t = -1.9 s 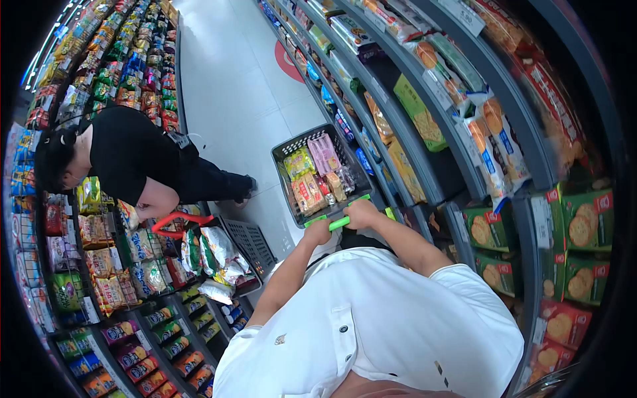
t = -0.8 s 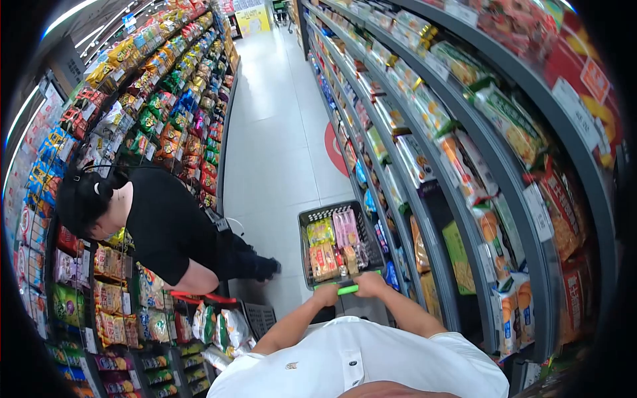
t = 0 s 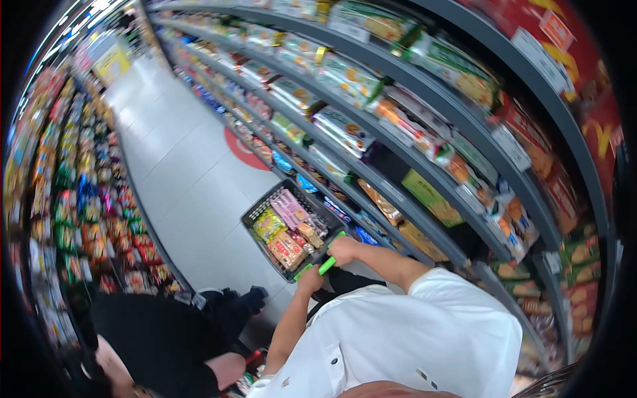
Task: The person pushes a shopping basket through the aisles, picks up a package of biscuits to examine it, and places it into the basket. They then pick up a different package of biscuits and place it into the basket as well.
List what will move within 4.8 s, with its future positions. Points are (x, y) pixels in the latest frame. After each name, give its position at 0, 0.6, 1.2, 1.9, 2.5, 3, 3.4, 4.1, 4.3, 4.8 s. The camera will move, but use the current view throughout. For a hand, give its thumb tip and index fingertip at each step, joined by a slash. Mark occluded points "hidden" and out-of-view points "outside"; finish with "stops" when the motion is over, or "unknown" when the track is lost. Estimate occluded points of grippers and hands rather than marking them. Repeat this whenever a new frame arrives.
black shopping basket with green handle: (293, 229) (280, 197) (263, 177) (242, 170) (215, 162) (208, 156) (205, 146) (196, 120) (196, 119) (186, 116)
left hand: (321, 275)/(321, 268) (292, 246)/(290, 241) (281, 225)/(276, 224) (263, 212)/(263, 212) (242, 192)/(244, 192) (233, 186)/(236, 184) (224, 176)/(227, 176) (206, 147)/(205, 146) (204, 149)/(203, 148) (195, 141)/(195, 142)
right hand: (337, 263)/(337, 257) (308, 232)/(308, 228) (290, 212)/(290, 209) (273, 195)/(273, 191) (249, 180)/(252, 175) (241, 175)/(245, 168) (232, 164)/(235, 160) (210, 139)/(211, 138) (208, 136)/(209, 135) (199, 130)/(201, 129)

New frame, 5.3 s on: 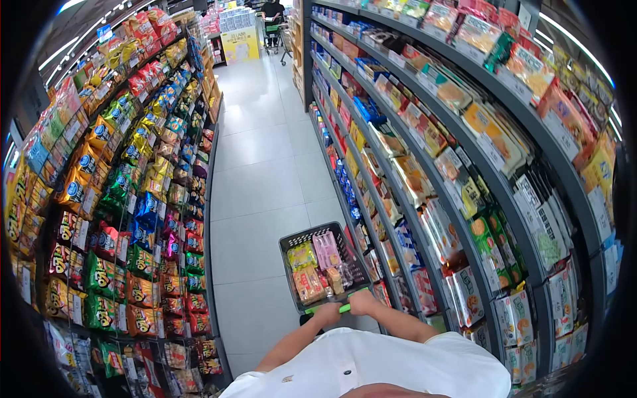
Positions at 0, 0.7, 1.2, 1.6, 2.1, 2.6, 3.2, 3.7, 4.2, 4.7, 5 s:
black shopping basket with green handle: (321, 266) (305, 242) (308, 218) (314, 198) (320, 188) (312, 177) (307, 172) (312, 175) stops
left hand: (340, 313)/(341, 310) (326, 285)/(333, 280) (321, 259)/(323, 255) (315, 241)/(313, 238) (310, 227)/(306, 226) (306, 210)/(302, 209) (291, 207)/(290, 206) (293, 206)/(291, 204) (297, 211)/(295, 208) stops
right hand: (353, 309)/(354, 306) (341, 282)/(345, 281) (334, 258)/(337, 257) (325, 237)/(326, 237) (319, 220)/(320, 220) (313, 206)/(314, 206) (303, 201)/(304, 201) (303, 204)/(305, 203) (307, 207)/(308, 207) stops

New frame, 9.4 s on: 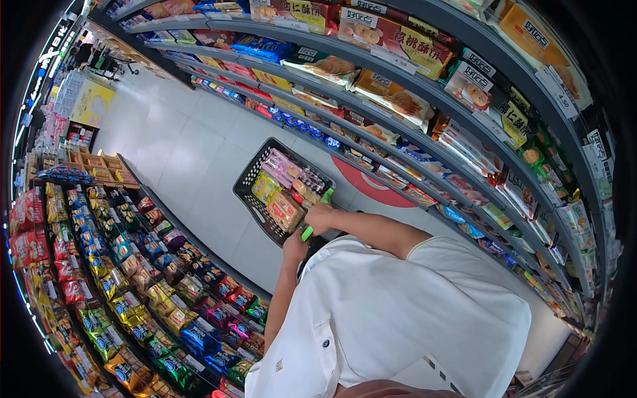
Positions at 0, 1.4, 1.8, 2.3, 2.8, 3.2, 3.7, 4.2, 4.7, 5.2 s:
black shopping basket with green handle: (284, 190) (272, 187) (250, 182) (236, 166) (223, 152) (212, 137) (204, 124) (190, 120) (174, 118) (169, 119)
left hand: (310, 237)/(304, 232) (304, 240)/(305, 233) (284, 225)/(285, 220) (263, 208)/(266, 203) (249, 187)/(250, 185) (236, 170)/(236, 170) (227, 154)/(226, 157) (213, 139)/(213, 142) (194, 131)/(195, 136) (185, 129)/(186, 131)
right hand: (316, 233)/(317, 225) (311, 228)/(312, 224) (293, 216)/(293, 210) (272, 201)/(276, 196) (256, 183)/(261, 177) (239, 163)/(243, 158) (228, 144)/(230, 142) (213, 133)/(217, 129) (195, 128)/(200, 124) (188, 126)/(193, 121)

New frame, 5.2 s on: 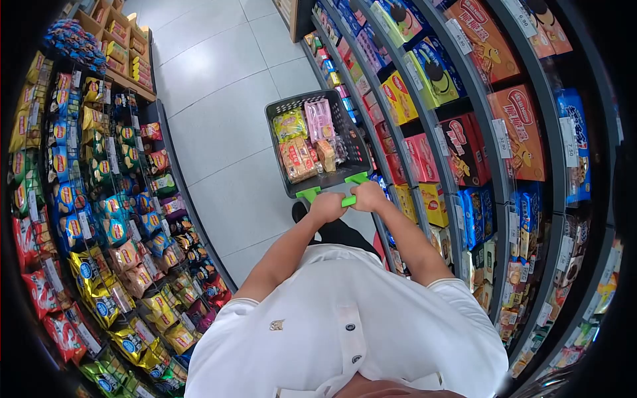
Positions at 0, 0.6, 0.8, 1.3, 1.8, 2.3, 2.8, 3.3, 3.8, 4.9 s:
black shopping basket with green handle: (316, 143) (311, 114) (312, 94) (308, 67) (284, 43) (270, 32) (270, 22) (264, 9) (256, 6) (255, 7)
left hand: (347, 206)/(342, 203) (338, 173)/(333, 171) (334, 152)/(327, 151) (323, 120)/(315, 119) (308, 87)/(303, 86) (293, 71)/(290, 72) (290, 56)/(287, 57) (284, 39)/(282, 41) (279, 34)/(277, 36) (280, 32)/(277, 33)
right hand: (351, 204)/(358, 199) (343, 170)/(349, 167) (340, 148)/(342, 145) (330, 114)/(333, 112) (315, 82)/(317, 80) (300, 68)/(299, 60) (298, 56)/(297, 54) outside unknown

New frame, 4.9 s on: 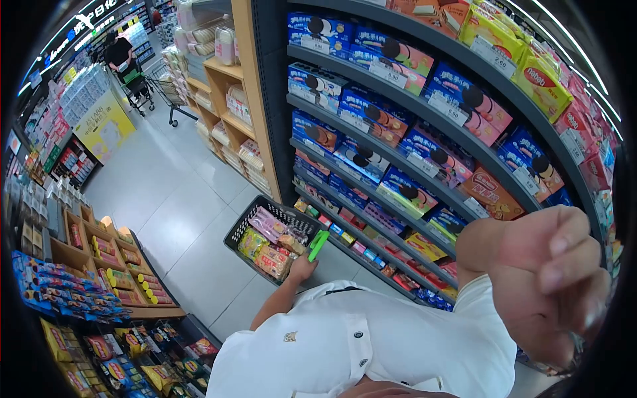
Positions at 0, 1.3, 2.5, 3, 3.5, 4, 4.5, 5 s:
black shopping basket with green handle: (272, 239) (278, 237) (280, 237) (283, 240) (293, 253) (303, 275) (302, 291) (290, 292)
left hand: (318, 261)/(311, 259) (317, 261)/(312, 259) (313, 280)/(309, 277) (313, 291)/(310, 288) (314, 312)/(312, 309) (291, 331)/(289, 329) (294, 341)/(292, 336) (270, 342)/(273, 337)

